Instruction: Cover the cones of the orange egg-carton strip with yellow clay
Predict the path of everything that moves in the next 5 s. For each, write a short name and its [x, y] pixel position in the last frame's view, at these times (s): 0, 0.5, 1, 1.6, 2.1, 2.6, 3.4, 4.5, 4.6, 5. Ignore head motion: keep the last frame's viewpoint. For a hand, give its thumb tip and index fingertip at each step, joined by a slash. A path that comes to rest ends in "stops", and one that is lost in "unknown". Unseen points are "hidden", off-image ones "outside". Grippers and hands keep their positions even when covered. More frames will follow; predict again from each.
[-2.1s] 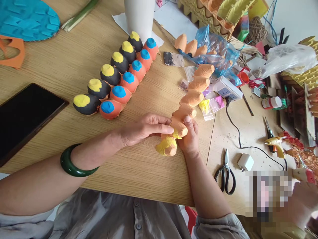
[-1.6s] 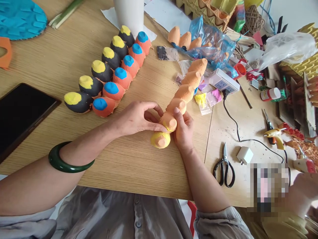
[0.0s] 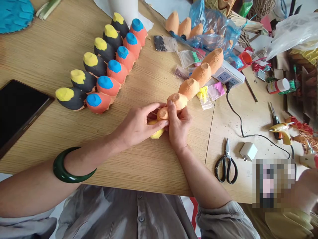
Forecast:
orange egg-carton strip: [184, 94] [183, 96] [185, 95] [183, 98] [185, 99] [181, 98] [178, 100] [181, 97] stops
left hand: [170, 123]/[169, 107] [169, 121]/[174, 106] [172, 121]/[170, 104] [165, 104]/[171, 101] [162, 119]/[177, 104] [168, 124]/[176, 110] [167, 115]/[176, 110] [165, 127]/[171, 111] stops
right hand: [170, 99]/[170, 111] [174, 97]/[172, 108] [172, 99]/[170, 111] [178, 99]/[170, 110] [185, 106]/[172, 105] [184, 104]/[168, 103] [184, 104]/[166, 102] [176, 104]/[170, 114] [176, 104]/[170, 114] [174, 103]/[171, 116]

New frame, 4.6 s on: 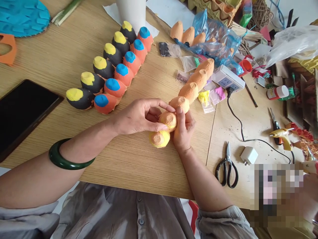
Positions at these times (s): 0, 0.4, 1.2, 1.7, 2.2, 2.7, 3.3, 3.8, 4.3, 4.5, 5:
orange egg-carton strip: [184, 100] [185, 99] [184, 100] [184, 98] [183, 85] [166, 70] [168, 74] [175, 73] [177, 78] [181, 83] [185, 96]
small piece of yellow clay: hidden hidden hidden hidden hidden [179, 104] [177, 108] [175, 112] [175, 108] [179, 105] hidden
left hand: [168, 129]/[173, 114] [169, 129]/[172, 113] [170, 127]/[174, 112] [169, 128]/[171, 111] [169, 120]/[168, 100] [163, 104]/[156, 87] [163, 107]/[158, 90] [166, 111]/[162, 93] [165, 116]/[163, 97] [165, 116]/[167, 99] [164, 119]/[174, 105]
right hand: [179, 107]/[173, 116] [177, 106]/[173, 118] [178, 105]/[172, 117] [174, 104]/[172, 118] [183, 105]/[175, 104] [177, 105]/[180, 100] [176, 104]/[173, 107] [176, 105]/[173, 112] [178, 105]/[176, 105] [180, 106]/[181, 105] [168, 115]/[163, 112]

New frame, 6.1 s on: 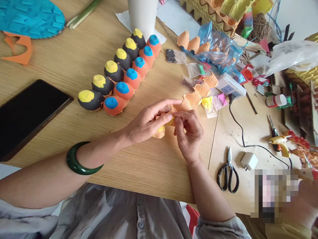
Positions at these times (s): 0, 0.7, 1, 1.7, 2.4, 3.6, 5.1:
orange egg-carton strip: [186, 104] [194, 96] [198, 101] [199, 103] [198, 101] [194, 104] [191, 108]
left hand: [175, 115]/[182, 104] [179, 116]/[180, 90] [181, 122]/[181, 97] [180, 126]/[184, 108] [177, 121]/[183, 122] [179, 120]/[184, 120] [184, 135]/[187, 122]
right hand: [177, 118]/[171, 116] [201, 114]/[202, 109] [191, 111]/[186, 101] [183, 118]/[191, 101] [186, 119]/[195, 106] [189, 113]/[192, 104] unknown

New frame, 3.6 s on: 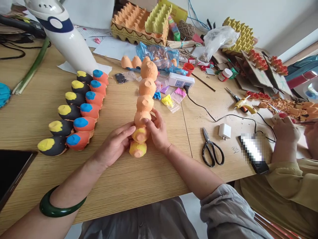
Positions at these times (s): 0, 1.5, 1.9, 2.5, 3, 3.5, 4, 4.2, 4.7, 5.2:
orange egg-carton strip: [145, 108] [144, 112] [143, 111] [144, 112] [144, 112] [144, 112] [143, 112] [142, 111] [136, 112] [135, 114]
left hand: [136, 126]/[146, 124] [145, 136]/[150, 124] [144, 134]/[148, 123] [144, 133]/[149, 124] [148, 141]/[150, 125] [150, 143]/[149, 126] [144, 135]/[148, 123] [141, 129]/[146, 122] [144, 138]/[145, 137] [145, 136]/[146, 137]

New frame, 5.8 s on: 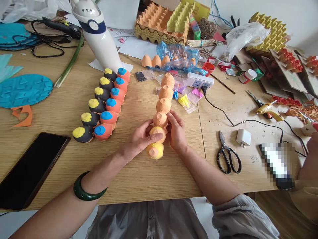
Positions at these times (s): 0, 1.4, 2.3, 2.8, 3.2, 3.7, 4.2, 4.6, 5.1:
orange egg-carton strip: [161, 115] [163, 118] [163, 118] [164, 116] [169, 112] [168, 111] [168, 109] [162, 105] [156, 116]
left hand: [165, 133]/[167, 121] [160, 134]/[164, 113] [165, 144]/[158, 114] [165, 139]/[161, 114] [164, 132]/[159, 125] [170, 145]/[166, 140] [166, 138]/[166, 142] [164, 137]/[167, 142] [162, 130]/[162, 132]
right hand: [167, 112]/[165, 111] [169, 110]/[166, 110] [169, 113]/[166, 115] [170, 112]/[165, 111] [174, 109]/[169, 109] [172, 110]/[165, 110] [173, 110]/[166, 109] [171, 113]/[163, 111] [163, 114]/[157, 113]

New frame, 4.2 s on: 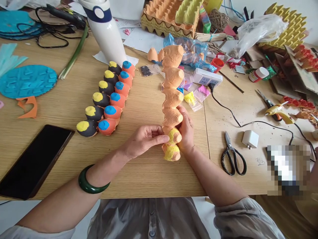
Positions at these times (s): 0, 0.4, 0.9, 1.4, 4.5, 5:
orange egg-carton strip: [172, 106] [167, 102] [160, 113] [153, 119] stops
left hand: [172, 136]/[170, 139] [170, 135]/[172, 140] [168, 127]/[167, 129] [158, 117]/[141, 130] unknown
right hand: [180, 107]/[172, 106] [178, 110]/[169, 108] [168, 110]/[162, 109] [161, 119]/[155, 117] unknown

